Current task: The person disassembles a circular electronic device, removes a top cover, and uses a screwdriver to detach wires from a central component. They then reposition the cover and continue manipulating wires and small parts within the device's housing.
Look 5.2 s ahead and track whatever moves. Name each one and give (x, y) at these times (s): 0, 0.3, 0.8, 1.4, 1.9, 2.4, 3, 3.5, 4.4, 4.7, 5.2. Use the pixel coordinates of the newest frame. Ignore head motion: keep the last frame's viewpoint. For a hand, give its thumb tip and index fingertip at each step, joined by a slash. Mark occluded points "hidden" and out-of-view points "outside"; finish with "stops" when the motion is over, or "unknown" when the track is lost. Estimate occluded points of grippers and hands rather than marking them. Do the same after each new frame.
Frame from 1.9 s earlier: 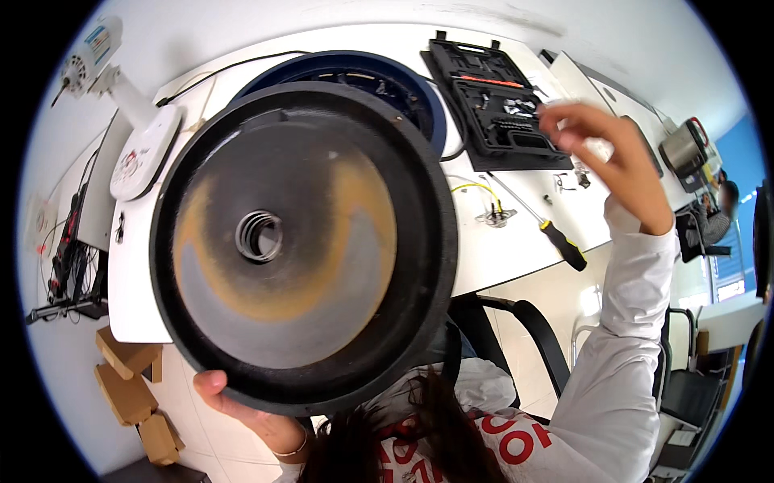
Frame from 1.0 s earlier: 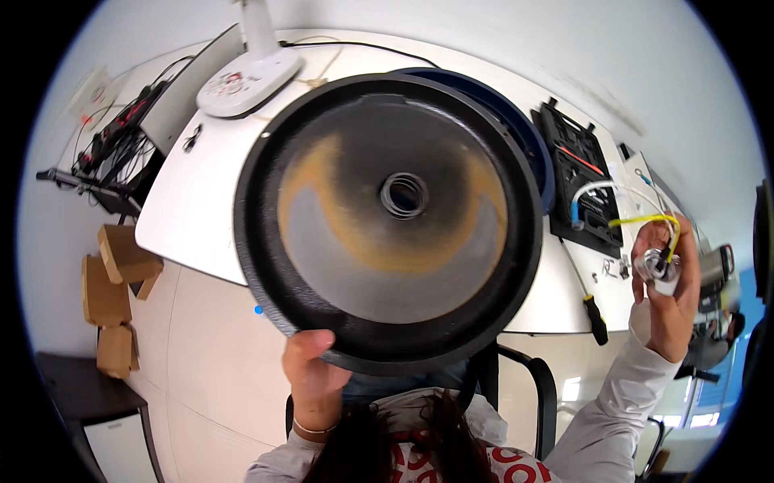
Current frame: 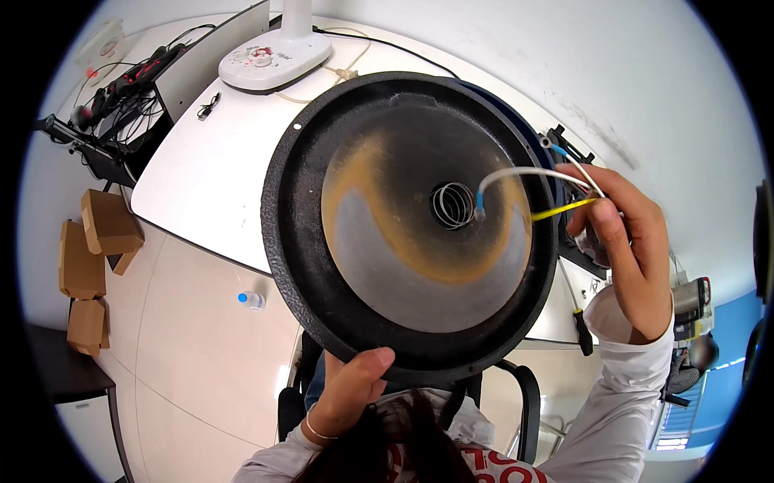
round black heating plate: (414, 226) (415, 225) (416, 228) (419, 230) (425, 234) (424, 238) (427, 239) (428, 238) (433, 240) stops
metal thermostat with yellow and white wires: (591, 229) (577, 187) (572, 229) (542, 199) (550, 209) (519, 203) (541, 185) (535, 207) (512, 203) (519, 215) (521, 223)
metal coil spring: (453, 204) (453, 204) (450, 207) (454, 209) (463, 215) (462, 216) (465, 215) (464, 215) (470, 222) (471, 221) (476, 223)
left hand: (373, 358)/(377, 293) (375, 355)/(378, 290) (377, 355)/(376, 287) (379, 361)/(379, 290) (382, 361)/(384, 298) (383, 359)/(387, 292) (388, 358)/(396, 287) (394, 357)/(391, 287) (404, 357)/(395, 284) (406, 356)/(397, 283) (408, 355)/(402, 287)
right hand: (602, 201)/(573, 187) (591, 185)/(566, 172) (587, 225)/(538, 175) (567, 196)/(547, 161) (517, 201)/(528, 190) (525, 216)/(506, 189) (512, 196)/(504, 188) (498, 200)/(497, 195) (482, 198)/(478, 189) (499, 218)/(483, 205) (510, 241)/(499, 206)

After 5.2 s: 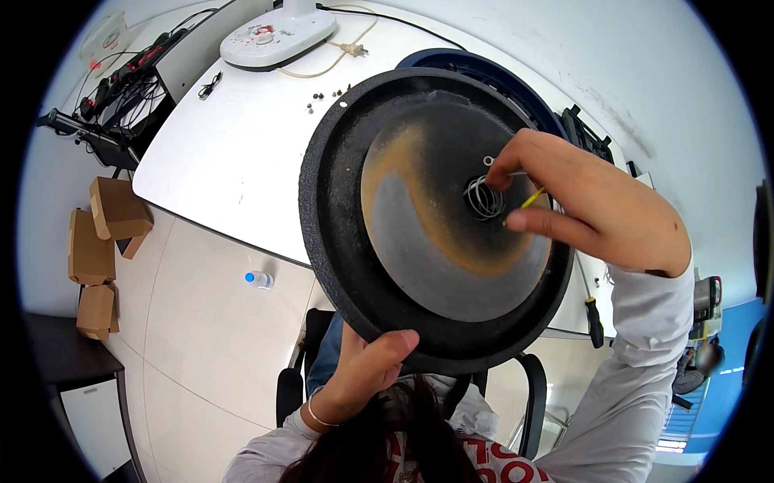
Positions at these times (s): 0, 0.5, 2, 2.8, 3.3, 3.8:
metal thermostat with yellow and white wires: (535, 197) (559, 174) (540, 196) (536, 202) (537, 210) (541, 197)
right hand: (522, 218)/(510, 177) (521, 168)/(529, 163) (506, 198)/(510, 186) (523, 209)/(526, 193) (526, 210)/(523, 195) (514, 196)/(517, 178)

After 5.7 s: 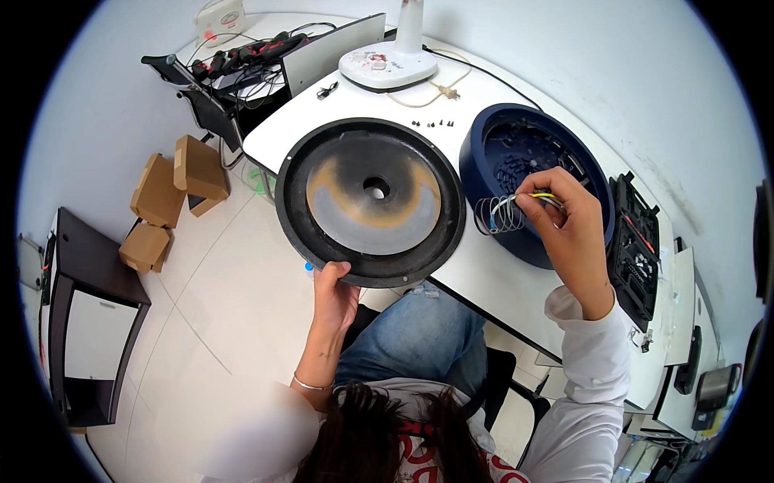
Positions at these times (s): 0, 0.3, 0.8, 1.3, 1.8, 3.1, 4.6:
metal thermostat with yellow and white wires: (548, 203) (534, 215) (526, 218) (515, 233) (503, 255) (506, 301) (504, 314)
metal coil spring: (499, 215) (486, 227) (478, 230) (466, 244) (452, 266) (498, 280) (513, 314)
left hand: (340, 260)/(349, 235) (343, 250)/(340, 229) (323, 245)/(302, 226) (339, 247)/(293, 220) (441, 289)/(435, 243) (475, 295)/(480, 272) (519, 286)/(510, 279)
right hand: (525, 200)/(528, 196) (508, 212)/(512, 207) (500, 214)/(503, 209) (489, 231)/(494, 225) (474, 252)/(481, 245) (508, 295)/(509, 282) (529, 317)/(503, 291)

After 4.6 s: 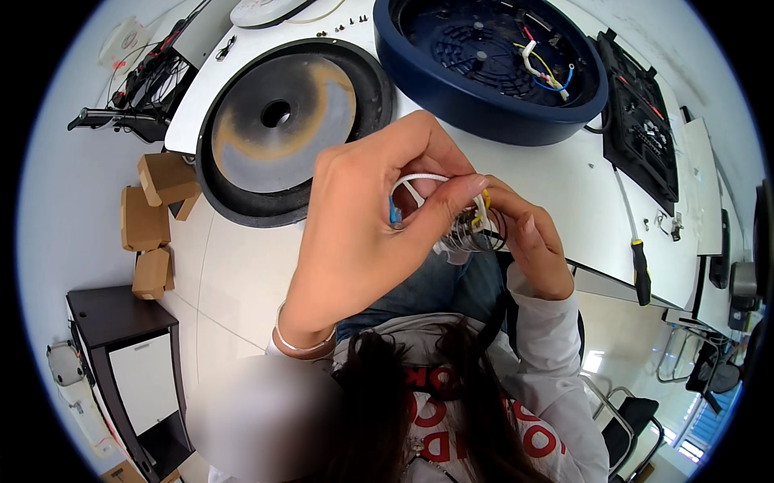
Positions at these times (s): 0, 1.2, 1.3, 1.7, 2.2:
metal thermostat with yellow and white wires: (463, 232) (464, 252) (472, 234) (446, 220) (389, 140)
metal coil spring: (476, 229) (475, 240) (487, 224) (451, 222) (401, 148)
left hand: (471, 187)/(454, 178) (449, 123)/(444, 142) (444, 118)/(440, 135) (395, 109)/(398, 128) (267, 126)/(272, 127)
right hand: (504, 228)/(460, 196) (504, 248)/(488, 212) (501, 248)/(498, 193) (426, 253)/(452, 185) (400, 179)/(382, 119)

